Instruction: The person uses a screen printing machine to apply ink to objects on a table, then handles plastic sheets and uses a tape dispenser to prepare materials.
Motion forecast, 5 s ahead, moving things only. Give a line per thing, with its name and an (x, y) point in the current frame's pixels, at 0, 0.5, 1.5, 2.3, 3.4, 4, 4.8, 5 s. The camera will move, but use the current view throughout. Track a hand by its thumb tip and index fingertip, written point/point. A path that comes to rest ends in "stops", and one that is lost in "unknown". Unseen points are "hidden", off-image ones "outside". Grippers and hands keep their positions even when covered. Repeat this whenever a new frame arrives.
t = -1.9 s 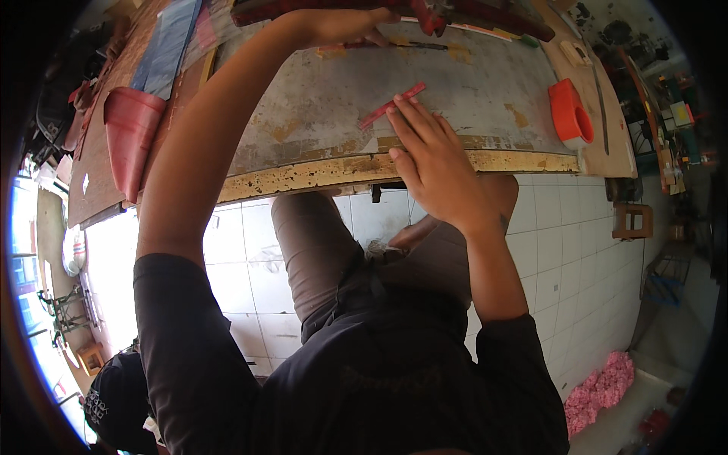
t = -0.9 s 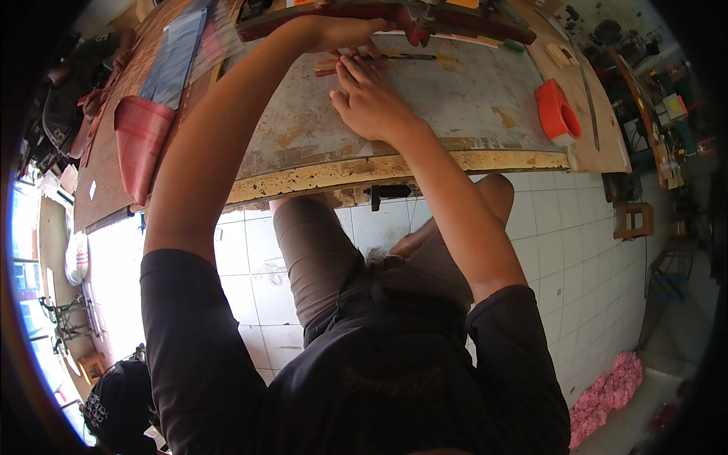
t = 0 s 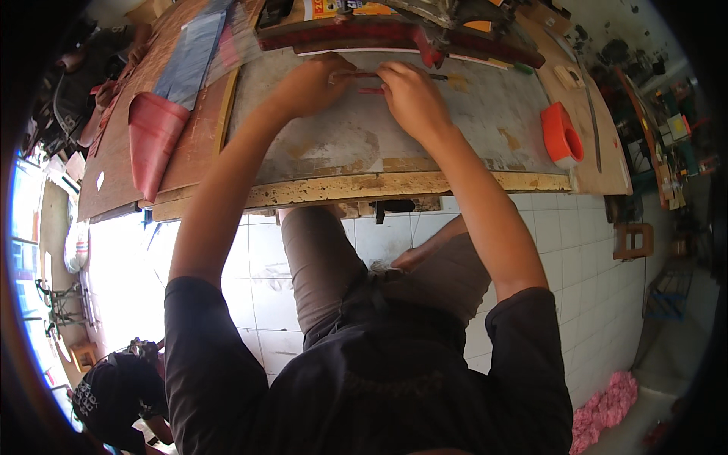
thin red strip: (380, 91) (380, 91) (380, 91) (380, 91) (377, 97) (368, 80) (358, 79) (356, 78)
left hand: (345, 79)/(353, 71) (346, 87)/(346, 80) (337, 87)/(338, 85) (331, 79)/(333, 73) (341, 69)/(337, 66) (340, 66)/(333, 62) stops
right hand: (389, 84)/(381, 72) (382, 79)/(377, 76) (380, 80)/(370, 75) (373, 80)/(369, 74) (381, 105)/(384, 89) (357, 113)/(365, 83) (365, 107)/(372, 82) (364, 106)/(372, 81)

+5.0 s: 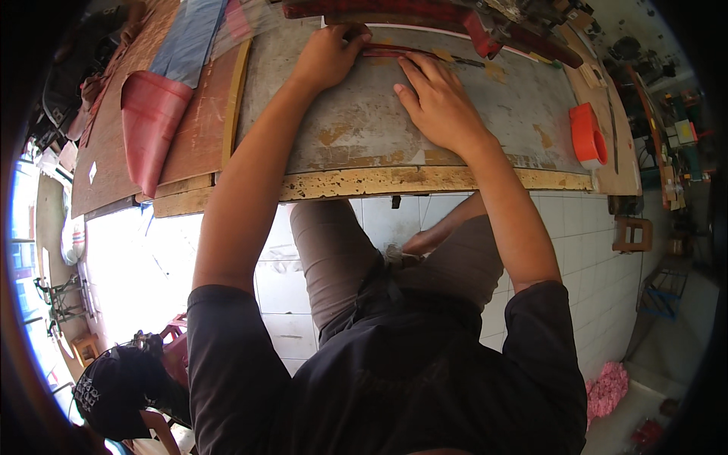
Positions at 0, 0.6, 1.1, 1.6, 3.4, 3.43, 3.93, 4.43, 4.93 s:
thin red strip: (390, 56) (389, 53) (388, 51) (385, 51) (402, 54) stops
left hand: (367, 36)/(360, 30) (363, 39)/(362, 34) (363, 42)/(361, 36) (364, 42)/(362, 37) (361, 46)/(362, 40) (361, 46)/(362, 40) (361, 47)/(362, 41) (361, 57)/(364, 52) (359, 64)/(367, 54)
right hand: (398, 87)/(406, 60) (393, 83)/(405, 59) (389, 82)/(397, 57) (382, 79)/(387, 56) (444, 58)/(442, 51) (444, 57)/(443, 52) (447, 56)/(443, 53) (449, 69)/(440, 57) (434, 73)/(426, 56)

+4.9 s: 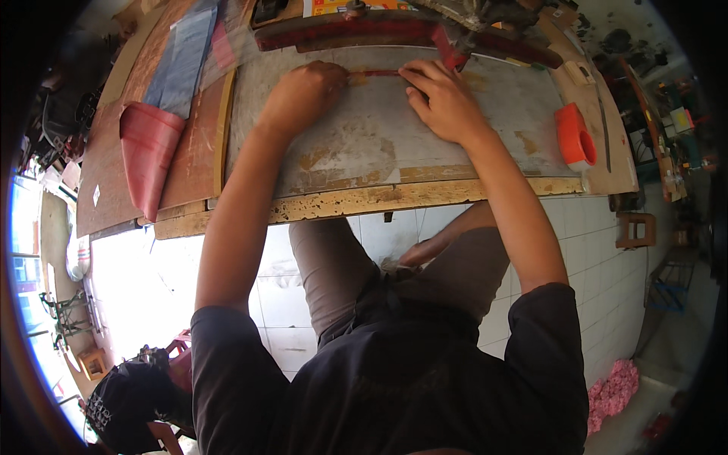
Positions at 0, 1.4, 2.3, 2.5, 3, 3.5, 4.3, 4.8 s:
left hand: (337, 86)/(346, 75) (383, 126)/(355, 92) (397, 132)/(366, 83) (398, 132)/(365, 84) (400, 130)/(367, 84) (397, 126)/(365, 80) (404, 130)/(375, 72) (396, 128)/(351, 75)
right hand: (411, 89)/(403, 72) (427, 141)/(429, 131) (427, 142)/(431, 129) (426, 143)/(430, 130) (428, 143)/(433, 132) (411, 111)/(423, 71) (394, 116)/(404, 68) (407, 108)/(431, 73)

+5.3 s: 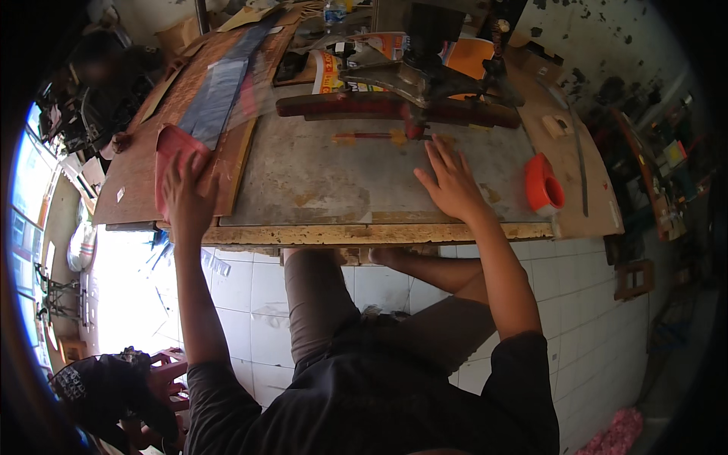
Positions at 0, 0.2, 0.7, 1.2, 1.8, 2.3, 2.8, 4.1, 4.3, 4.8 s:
crumpled yellow tape strip: hidden hidden hidden hidden hidden hidden hidden (356, 136) (371, 165) (378, 136)
left hand: (212, 175)/(191, 152) (172, 182)/(146, 167) (150, 180)/(148, 181) (161, 190)/(147, 184) (223, 95)/(223, 87) (346, 43)/(349, 61) (344, 63)/(347, 60) (327, 121)/(330, 120) (345, 156)/(345, 156) (354, 139)/(355, 133)
right hand: (418, 173)/(433, 145) (410, 168)/(427, 143) (416, 227)/(425, 196) (407, 230)/(416, 199) (425, 212)/(431, 200) (427, 246)/(429, 227) (424, 245)/(427, 226) (380, 152)/(378, 152) (398, 169)/(399, 171) (399, 138)/(403, 135)

